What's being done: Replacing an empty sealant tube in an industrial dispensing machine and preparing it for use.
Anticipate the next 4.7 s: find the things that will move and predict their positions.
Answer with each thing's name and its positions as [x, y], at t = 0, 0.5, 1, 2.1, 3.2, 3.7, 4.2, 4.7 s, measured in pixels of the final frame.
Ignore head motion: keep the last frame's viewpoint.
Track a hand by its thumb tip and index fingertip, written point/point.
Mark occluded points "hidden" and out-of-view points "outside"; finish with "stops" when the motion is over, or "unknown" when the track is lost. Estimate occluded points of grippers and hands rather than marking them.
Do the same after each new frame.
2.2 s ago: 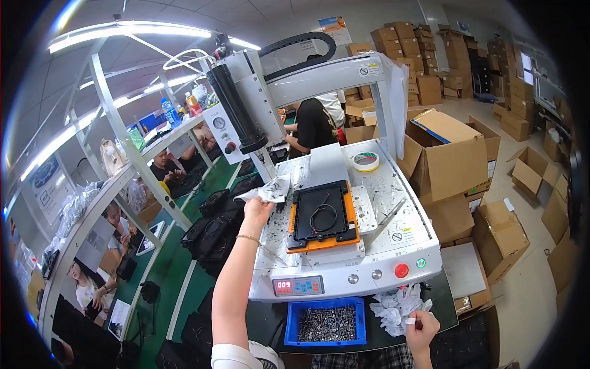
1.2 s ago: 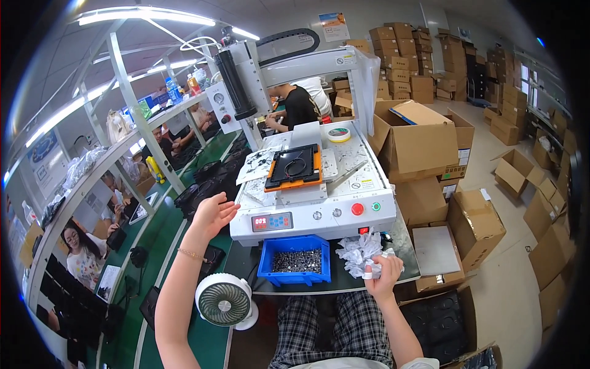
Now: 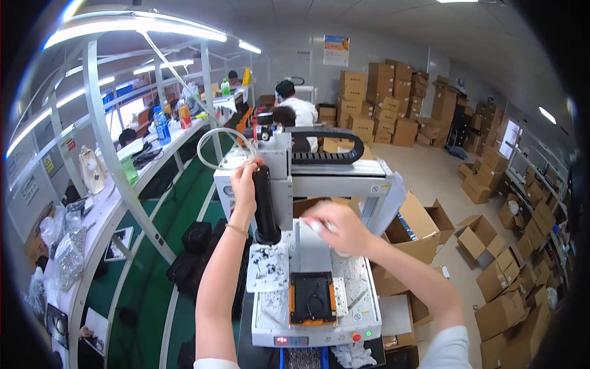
translucent air hose: [212, 133] [209, 134] [212, 125] [213, 124] [230, 220] [209, 204] [200, 174] [200, 159]
left hand: [254, 165]/[260, 162] [249, 165]/[254, 160] [253, 164]/[259, 163] [246, 162]/[251, 160] [197, 194]/[210, 197] [258, 218]/[254, 207] [225, 179]/[221, 170] [220, 161]/[218, 161]
right hand: [313, 223]/[308, 221] [255, 165]/[257, 159] [251, 147]/[246, 149] [250, 145]/[243, 145] [261, 182]/[274, 177] [247, 187]/[261, 170] [242, 185]/[256, 172] [245, 182]/[251, 164]

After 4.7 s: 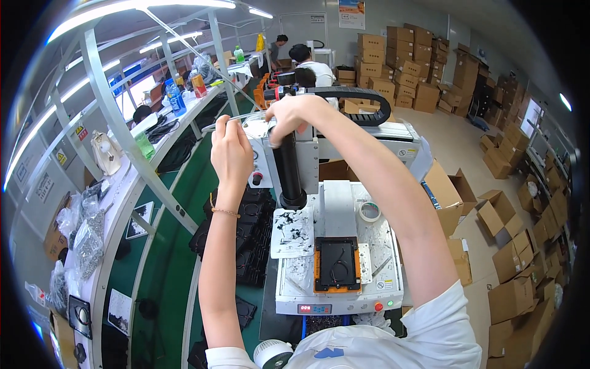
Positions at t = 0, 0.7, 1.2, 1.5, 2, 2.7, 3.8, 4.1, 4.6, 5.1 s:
translucent air hose: [217, 125] [227, 122] [216, 131] [215, 132] [219, 131] [233, 165] [238, 181] [238, 181] [238, 181] [218, 151]
black round end cap: [278, 131] [275, 129] [272, 131] [270, 131] [273, 127] [379, 230] hidden hidden [370, 235] [370, 235]
left hand: [239, 125]/[237, 125] [236, 127]/[233, 127] [235, 130]/[232, 132] [236, 128]/[233, 131] [237, 130]/[233, 132] [271, 167]/[261, 155] [297, 160]/[282, 153] [297, 159]/[279, 154] [305, 173]/[270, 158] [232, 146]/[238, 135]
right hand: [266, 145]/[272, 125] [267, 142]/[283, 123] [264, 144]/[275, 125] [268, 143]/[271, 122] [283, 138]/[268, 128] [376, 236]/[381, 222] [265, 148]/[267, 135] [267, 149]/[267, 140] [266, 155]/[284, 139] [276, 153]/[290, 136]

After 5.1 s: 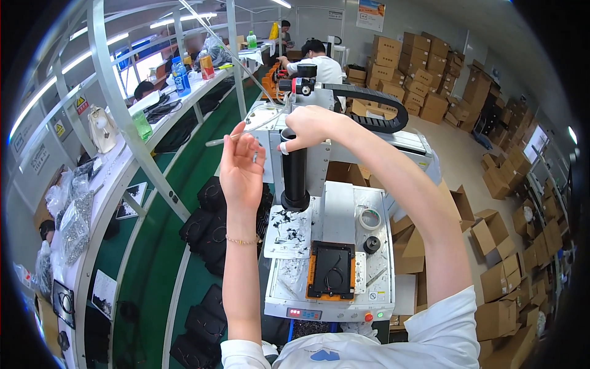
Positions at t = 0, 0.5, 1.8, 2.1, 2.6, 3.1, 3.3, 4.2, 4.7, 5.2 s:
translucent air hose: [221, 141] [236, 172] [223, 134] [220, 136] [217, 122] [209, 124] [213, 119] [211, 119] [214, 116] [211, 120]
left hand: [238, 138]/[246, 126] [306, 182]/[287, 169] [217, 128]/[237, 115] [216, 128]/[236, 116] [212, 119]/[231, 105] [215, 117]/[233, 102] stops
right hand: [285, 150]/[302, 134] [279, 148]/[297, 135] [281, 150]/[288, 128] [291, 152]/[295, 131] [290, 147]/[293, 124] [288, 149]/[286, 131] [295, 153]/[283, 133] [292, 150]/[291, 128] [294, 146]/[282, 131] [293, 151]/[283, 129]

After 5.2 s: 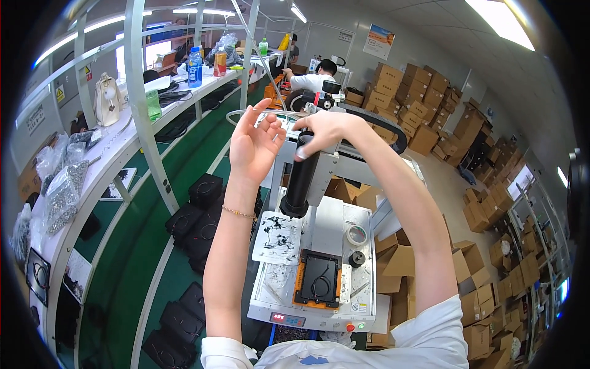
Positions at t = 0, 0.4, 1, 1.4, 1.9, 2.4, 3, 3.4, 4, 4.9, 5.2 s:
translucent air hose: [237, 113] [231, 112] [239, 107] [234, 108] [234, 101] [237, 103] [235, 102] [233, 97] [231, 91] [282, 152] [287, 163]
black cylindrical sleeve: [301, 173] [299, 173] [306, 171] [301, 172] [302, 172] [302, 171] [304, 171] [304, 170] [311, 138] [389, 259] [377, 260]
left hand: [249, 108]/[268, 99] [245, 107]/[265, 99] [248, 104]/[270, 96] [247, 103]/[269, 95] [247, 96]/[269, 88] stops
right hand: [309, 157]/[300, 136] [301, 149]/[303, 130] [304, 148]/[308, 134] [306, 152]/[304, 129] [306, 152]/[310, 133] [301, 152]/[295, 129] [310, 154]/[304, 133] [311, 151]/[300, 132] [309, 102]/[324, 92] [389, 249]/[401, 245] [376, 256]/[388, 249]

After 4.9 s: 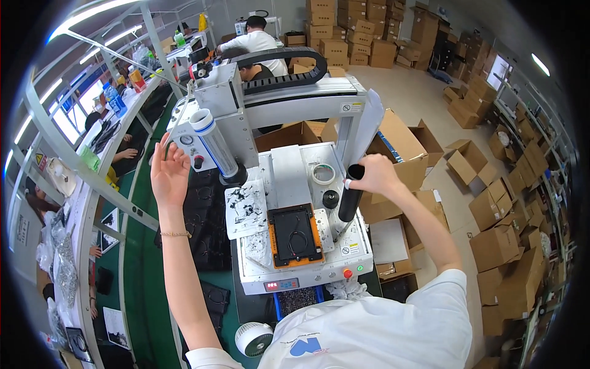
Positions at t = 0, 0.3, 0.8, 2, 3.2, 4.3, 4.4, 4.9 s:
translucent air hose: [166, 148] [163, 158] [173, 168] stops
black cylindrical sleeve: [351, 193] [342, 197] [342, 202] stops
left hand: [156, 145]/[169, 132] [174, 152]/[182, 139] [225, 155]/[208, 148] [236, 148]/[217, 143] [238, 155]/[215, 150] [233, 150]/[218, 146] [233, 151]/[220, 148] [230, 151]/[215, 145]
right hand: [348, 182]/[363, 172] [341, 192]/[355, 180] [291, 169]/[291, 140] [200, 126]/[202, 102] [204, 132]/[202, 117] [246, 132]/[247, 116] [251, 131]/[254, 117] [264, 151]/[268, 142]

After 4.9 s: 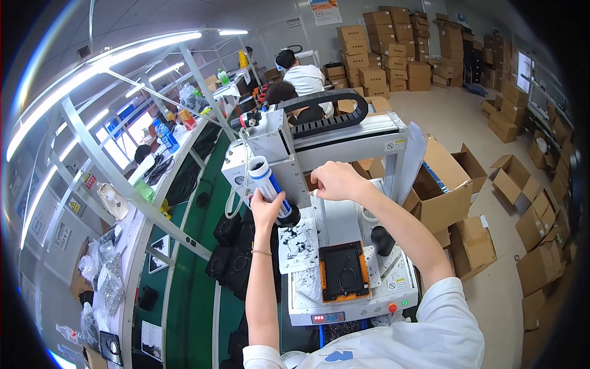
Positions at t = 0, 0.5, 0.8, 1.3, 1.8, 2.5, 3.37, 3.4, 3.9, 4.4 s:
white and blue sealant tube: [268, 185] [269, 185] [263, 183] [263, 188] [269, 188] [268, 189] [258, 205] [259, 207] [355, 239] [464, 286]
left hand: [283, 193]/[268, 187] [285, 191]/[272, 187] [278, 181]/[259, 180] [280, 187]/[267, 179] [282, 193]/[271, 183] [282, 192]/[269, 183] [249, 190]/[251, 194] [251, 192]/[253, 195] [341, 224]/[348, 226] [421, 334]/[422, 327]
right hand: [314, 194]/[317, 185] [332, 208]/[332, 198] [340, 213]/[340, 204] [351, 222]/[348, 214] [372, 235]/[370, 227] [376, 255]/[371, 248] [365, 303]/[358, 296] [365, 305]/[357, 298] [370, 284]/[375, 254] [482, 280]/[480, 271]

